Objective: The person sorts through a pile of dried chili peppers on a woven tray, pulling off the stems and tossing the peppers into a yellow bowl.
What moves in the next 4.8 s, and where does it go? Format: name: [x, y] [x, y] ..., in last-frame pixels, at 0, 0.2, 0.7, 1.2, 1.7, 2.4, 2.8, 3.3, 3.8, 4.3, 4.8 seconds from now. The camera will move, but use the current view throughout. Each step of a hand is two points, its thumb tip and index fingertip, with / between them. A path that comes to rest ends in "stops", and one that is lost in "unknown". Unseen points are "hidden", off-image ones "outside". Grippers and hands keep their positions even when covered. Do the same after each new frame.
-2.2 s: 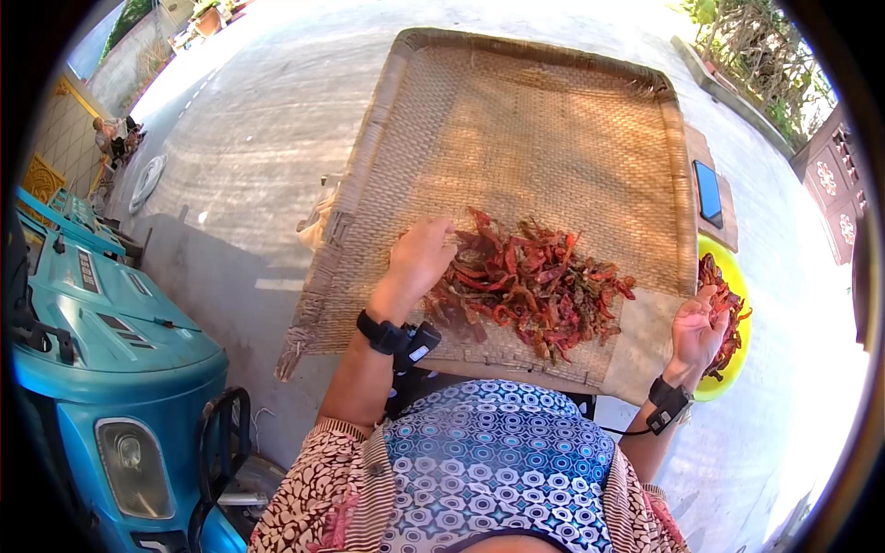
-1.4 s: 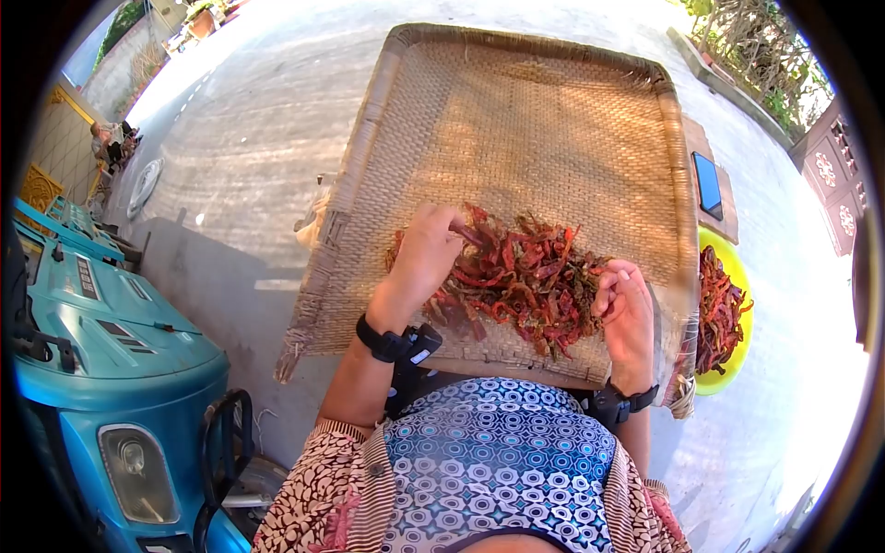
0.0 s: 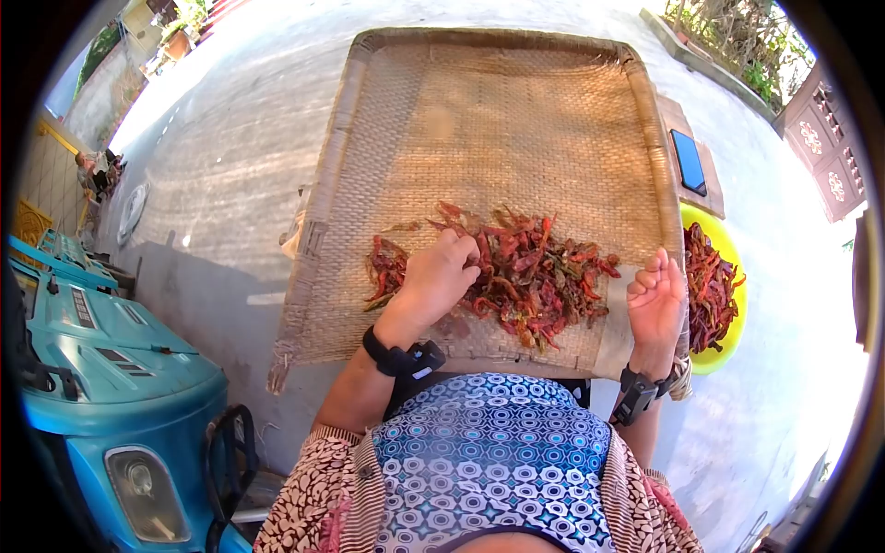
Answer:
wide maroon dried chili: hidden hidden hidden hidden hidden hidden hidden [473, 244] [476, 241] [508, 240] [535, 270]
left hand: [475, 272]/[470, 258] [484, 249]/[482, 244] [489, 240]/[499, 240] [495, 251]/[494, 247] [480, 271]/[475, 260] [509, 260]/[508, 266] [500, 252]/[498, 257] [469, 261]/[463, 249] [477, 257]/[462, 251] [491, 258]/[485, 253] [514, 283]/[509, 276]
right hand: [674, 263]/[661, 253] [602, 257]/[592, 247] [508, 303]/[504, 299] [540, 275]/[527, 296] [697, 253]/[682, 240] [521, 290]/[519, 288] [551, 275]/[539, 284] [695, 262]/[682, 249] [625, 251]/[614, 245] [563, 261]/[553, 252] [551, 267]/[536, 265]

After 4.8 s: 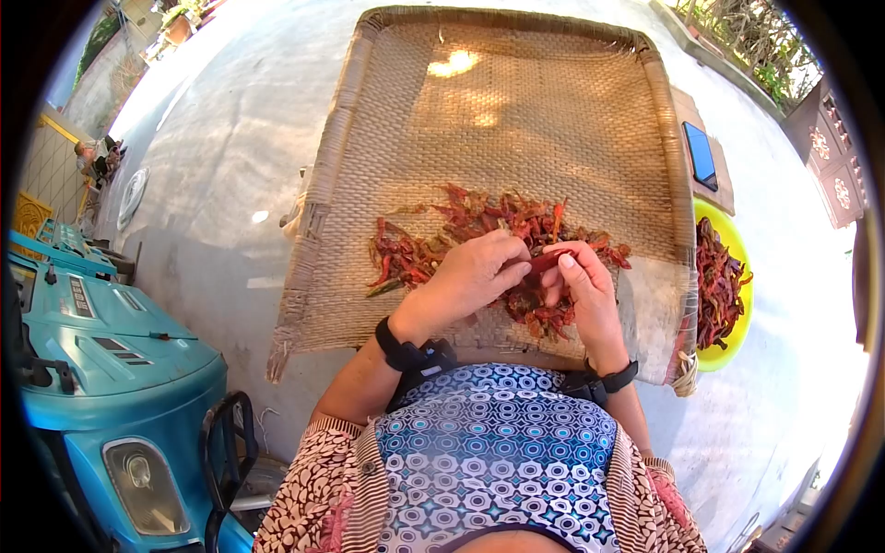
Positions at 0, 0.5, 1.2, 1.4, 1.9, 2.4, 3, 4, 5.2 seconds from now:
wide maroon dried chili: [548, 259] [600, 234] hidden hidden hidden hidden hidden hidden hidden
orange dried chili: hidden hidden [517, 256] [531, 263] [534, 268] [607, 232] hidden hidden hidden
left hand: [524, 271]/[520, 263] [518, 276]/[521, 260] [518, 269]/[521, 256] [521, 260]/[523, 251] [527, 251]/[527, 250] [521, 246]/[523, 239] [519, 274]/[523, 255] [521, 278]/[521, 265] [520, 250]/[522, 246]
right hand: [565, 256]/[549, 253] [622, 240]/[611, 230] [726, 263]/[717, 237] [709, 252]/[699, 226] [545, 278]/[539, 285] [622, 252]/[609, 257] [582, 270]/[584, 263] [702, 251]/[691, 242] [555, 277]/[550, 278]

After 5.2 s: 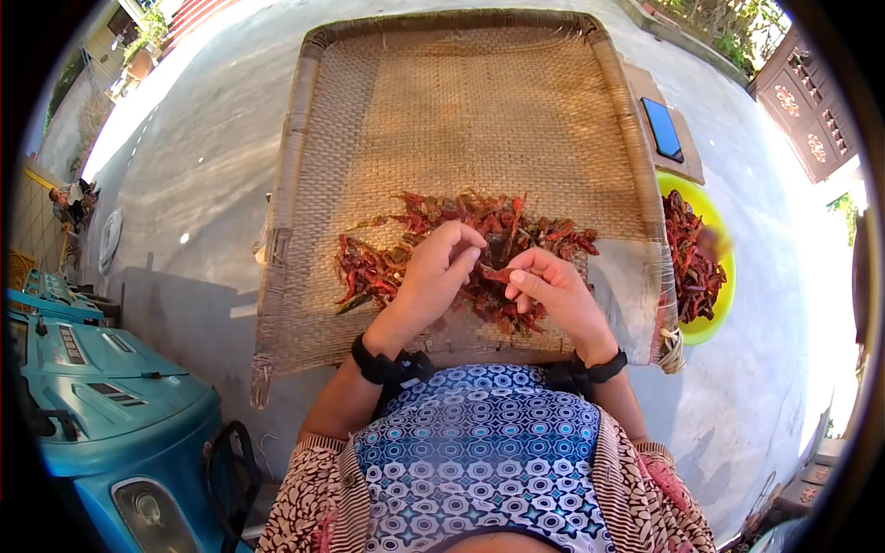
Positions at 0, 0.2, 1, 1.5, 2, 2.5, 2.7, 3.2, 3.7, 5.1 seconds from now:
small dark red dried chili: hidden hidden hidden hidden [501, 268] [501, 277] [503, 274] [627, 218] [670, 225] hidden
left hand: [477, 250]/[479, 246] [482, 251]/[486, 243] [496, 298]/[504, 282] [499, 292]/[495, 284] [501, 277]/[491, 270] [503, 284]/[493, 275] [501, 285]/[494, 274] [496, 291]/[505, 276] [493, 294]/[498, 283] [495, 266]/[498, 257]
right hand: [515, 273]/[511, 274] [529, 263]/[524, 266] [692, 238]/[683, 222] [606, 228]/[594, 221] [501, 273]/[502, 265] [512, 273]/[511, 274] [517, 265]/[516, 267] [633, 220]/[632, 215] [680, 226]/[679, 221] [510, 259]/[505, 243]

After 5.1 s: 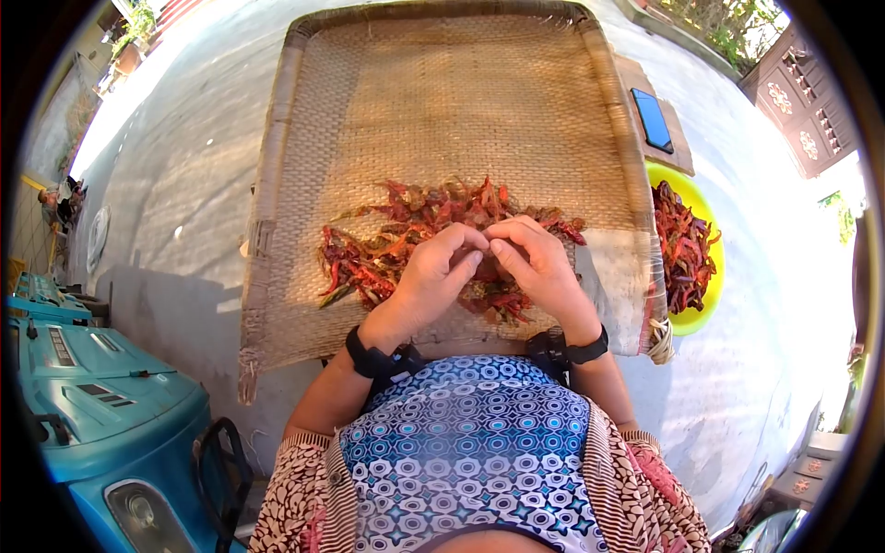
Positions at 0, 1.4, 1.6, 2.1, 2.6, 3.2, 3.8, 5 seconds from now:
left hand: [480, 256]/[483, 246] [456, 246]/[459, 230] [459, 253]/[458, 235] [458, 243]/[454, 233] [470, 246]/[472, 223] [453, 237]/[455, 222] [472, 272]/[486, 239] [482, 250]/[476, 230]
right hand: [495, 248]/[490, 232] [668, 213]/[657, 197] [561, 226]/[555, 219] [524, 249]/[531, 227] [494, 246]/[494, 228] [496, 253]/[498, 251] [666, 207]/[650, 193] [496, 254]/[493, 244]

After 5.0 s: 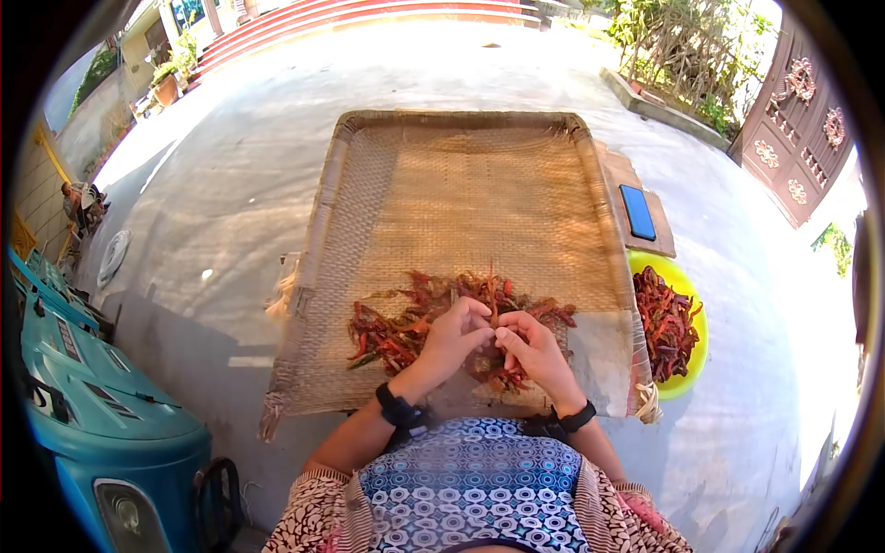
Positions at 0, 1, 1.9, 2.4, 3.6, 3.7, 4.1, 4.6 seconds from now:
left hand: [490, 329]/[485, 313] [489, 299]/[489, 294] [487, 305]/[488, 304] [481, 305]/[483, 306] [489, 318]/[489, 311] [489, 321]/[489, 314] [485, 316]/[486, 310] [484, 315]/[486, 307]
right hand: [501, 332]/[499, 325] [562, 307]/[561, 295] [517, 322]/[514, 313] [533, 315]/[526, 315] [525, 317]/[529, 315] [506, 325]/[510, 322] [496, 327]/[501, 319] [509, 321]/[508, 313]

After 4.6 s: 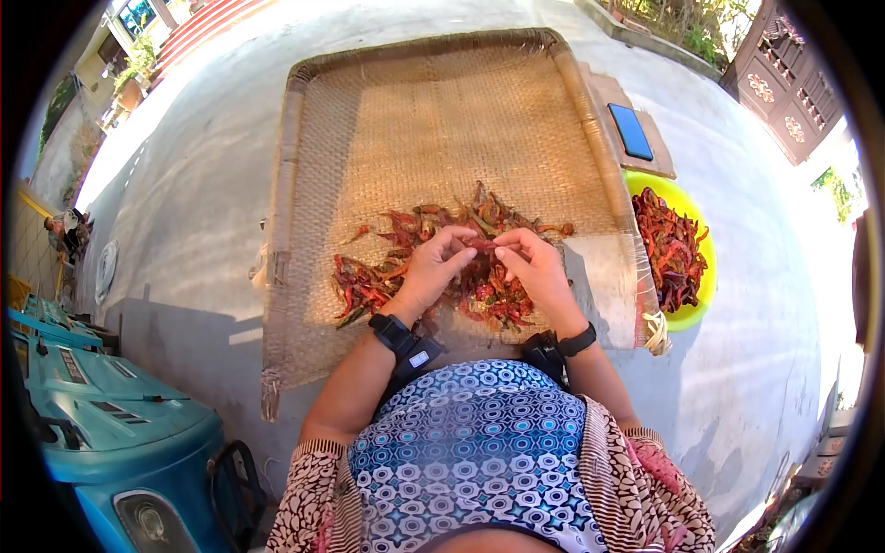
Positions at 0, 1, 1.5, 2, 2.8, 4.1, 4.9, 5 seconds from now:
small yellow-orange dried chili: hidden hidden [508, 240] [482, 254] hidden hidden hidden hidden
small red dried chili: hidden hidden hidden hidden hidden hidden [460, 231] [474, 242]
right hand: [499, 253]/[497, 244] [552, 241]/[553, 234] [526, 248]/[531, 240] [497, 266]/[500, 258] [636, 204]/[624, 199] [615, 202]/[606, 195] [494, 229]/[497, 226] [479, 244]/[483, 245]

